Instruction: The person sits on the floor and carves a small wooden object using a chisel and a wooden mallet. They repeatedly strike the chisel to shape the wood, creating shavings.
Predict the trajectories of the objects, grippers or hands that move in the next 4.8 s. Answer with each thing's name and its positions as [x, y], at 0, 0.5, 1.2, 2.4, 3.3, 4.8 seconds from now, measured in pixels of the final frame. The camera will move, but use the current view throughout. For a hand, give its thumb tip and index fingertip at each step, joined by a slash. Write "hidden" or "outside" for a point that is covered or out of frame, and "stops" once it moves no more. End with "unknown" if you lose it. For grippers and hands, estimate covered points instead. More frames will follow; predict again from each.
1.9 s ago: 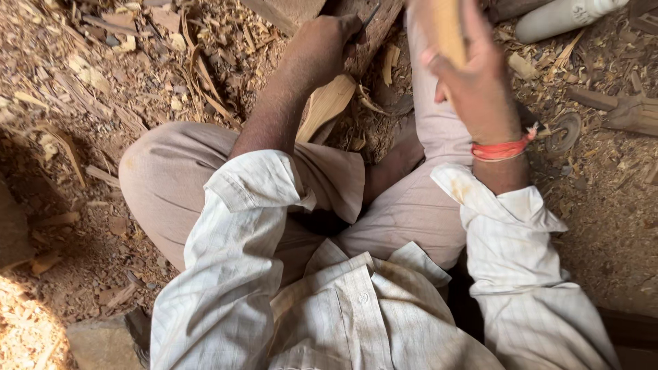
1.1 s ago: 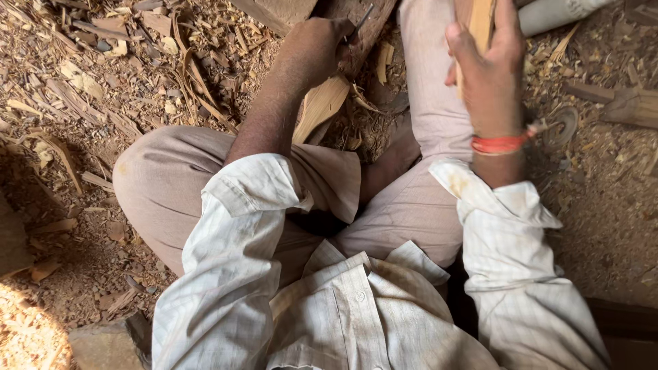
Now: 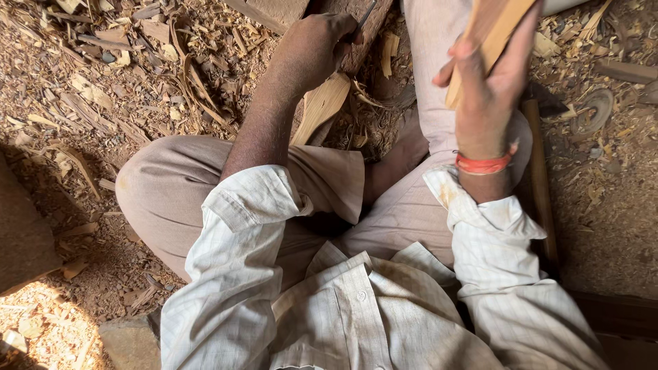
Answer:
wooden mallet: [493, 26] outside [495, 5] [446, 36] [434, 18] [425, 38]
thin metal chisel: [359, 26] [358, 22] [362, 32] [358, 28] [365, 37] [345, 21]
left hand: [350, 40]/[352, 36] [346, 41]/[352, 35] [343, 54]/[350, 42] [344, 49]/[344, 41] [346, 56]/[353, 45] [336, 40]/[333, 34]
right hand: [452, 51]/outside [451, 21]/outside [456, 28]/outside [430, 77]/[436, 49] [448, 41]/[453, 23] [424, 76]/[416, 65]

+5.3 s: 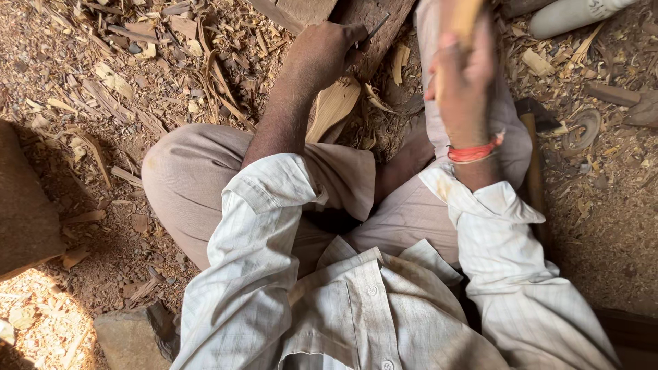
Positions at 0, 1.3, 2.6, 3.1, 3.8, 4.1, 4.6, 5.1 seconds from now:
wooden mallet: [460, 21] [395, 19] [470, 14] [433, 12] [434, 8] [447, 25] [483, 53] [431, 29]
thin metal chisel: [368, 35] [359, 41] [363, 37] [358, 38] [348, 33] [361, 47] [380, 35] [380, 48]
left hand: [356, 52]/[359, 40] [353, 55]/[352, 45] [346, 55]/[351, 48] [343, 56]/[350, 46] [339, 58]/[338, 45] [351, 61]/[347, 52] [369, 50]/[372, 44] [370, 58]/[373, 44]
right hand: [445, 40]/[459, 6] [424, 40]/outside [455, 26]/outside [430, 29]/outside [421, 16]/[418, 2] [447, 48]/[453, 12] [483, 87]/[479, 61] [450, 61]/[467, 21]

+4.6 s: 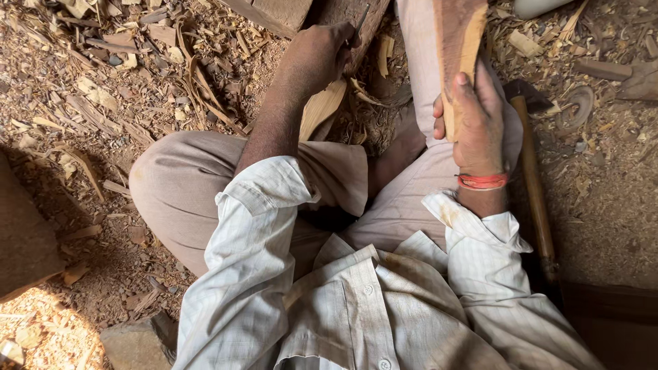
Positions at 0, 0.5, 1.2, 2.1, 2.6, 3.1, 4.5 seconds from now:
wooden mallet: [460, 41] [404, 22] [497, 19] [463, 41] [483, 29] [438, 22] [440, 42]
thin metal chisel: [356, 31] [357, 44] [364, 40] [361, 34] [363, 38] [365, 42] [363, 46]
left hand: [346, 47]/[349, 41] [348, 54]/[350, 40] [350, 60]/[350, 54] [347, 56]/[352, 34] [347, 56]/[352, 41] [351, 61]/[353, 48] [356, 59]/[359, 41]
right hand: [461, 77]/[457, 50] [426, 53]/[440, 10] [477, 20]/[474, 2] [455, 70]/[446, 55] [463, 46]/[459, 24] [434, 44]/[440, 18] [440, 82]/[431, 72]

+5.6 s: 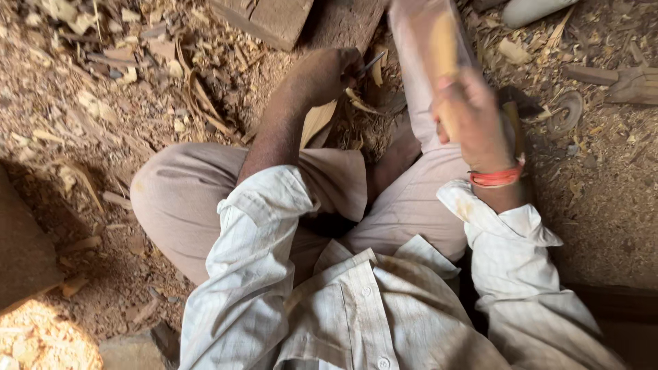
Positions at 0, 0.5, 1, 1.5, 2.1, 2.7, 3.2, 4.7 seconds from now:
wooden mallet: [437, 46] [460, 50] [473, 45] [487, 40] [434, 60] [504, 43] [472, 28] [375, 39]
thin metal chisel: [366, 67] [363, 52] [362, 54] [363, 63] [355, 40] [357, 52] [352, 67] [347, 72]
left hand: [351, 79]/[356, 71] [353, 69]/[353, 55] [353, 71]/[354, 54] [353, 75]/[355, 64] [351, 54]/[357, 47] [350, 66]/[353, 57] [336, 82]/[348, 72] [335, 76]/[346, 66]
right hand: [439, 81]/[439, 69] [447, 91]/[439, 83] [464, 87]/[455, 73] [457, 71]/[460, 52] [426, 105]/[420, 97] [476, 80]/[471, 56] [466, 56]/[472, 18] [416, 63]/[441, 30]

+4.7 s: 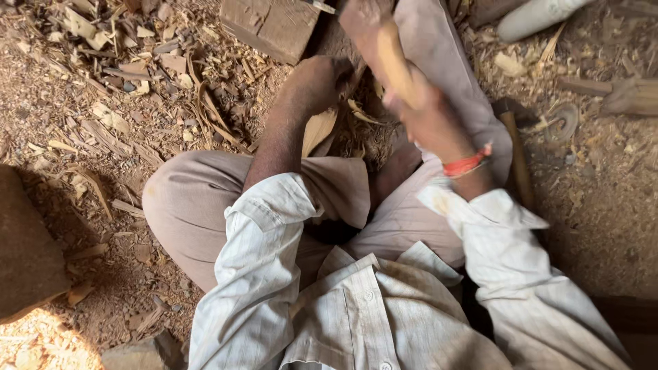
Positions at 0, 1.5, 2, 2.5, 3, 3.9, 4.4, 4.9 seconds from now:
wooden mallet: [380, 46] [379, 41] [398, 43] [440, 48] [402, 41] [428, 51] [425, 54] [387, 34]
thin metal chisel: [352, 78] [347, 67] [352, 73] [347, 49] [347, 50] [331, 37] [337, 44] [340, 45]
left hand: [341, 81]/[351, 72] [341, 73]/[347, 64] [342, 74]/[350, 64] [340, 64]/[341, 58] [341, 67]/[342, 60] [327, 53]/[327, 48] [336, 60]/[332, 56] [338, 62]/[334, 57]
right hand: [420, 68]/[444, 37] [403, 78]/[416, 34] [409, 86]/[410, 55] [439, 82]/[445, 49] [435, 57]/[455, 14] [429, 85]/[417, 76] [428, 82]/[421, 61] [404, 62]/[418, 26]

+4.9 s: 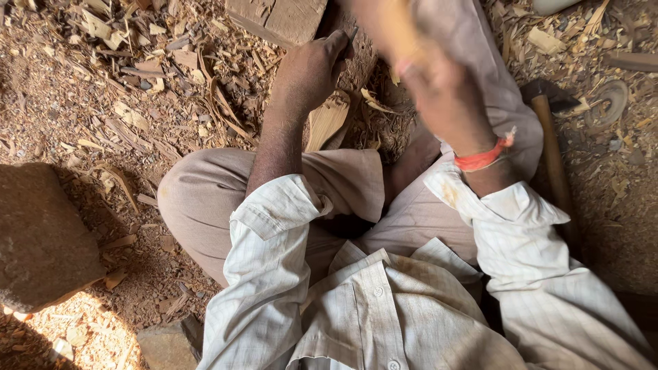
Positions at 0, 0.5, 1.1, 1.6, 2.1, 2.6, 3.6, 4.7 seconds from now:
wooden mallet: [391, 29] [370, 33] [419, 31] [423, 26] [419, 21] [428, 7] [391, 25] [437, 14]
thin metal chisel: [347, 41] [342, 49] [340, 39] [337, 38] [334, 37] [333, 47] [330, 53] [345, 48]
left hand: [346, 59]/[342, 53] [340, 62]/[338, 45] [337, 64]/[336, 59] [336, 58]/[332, 55] [331, 64]/[330, 58] [331, 69]/[329, 59] [328, 75]/[330, 63] [335, 71]/[337, 58]
right hand: [409, 59]/[425, 18] [396, 62]/[414, 1] [413, 71]/[433, 21] [422, 67]/[450, 14] [405, 45]/outside [403, 24]/outside [400, 76]/[415, 18] [416, 39]/outside

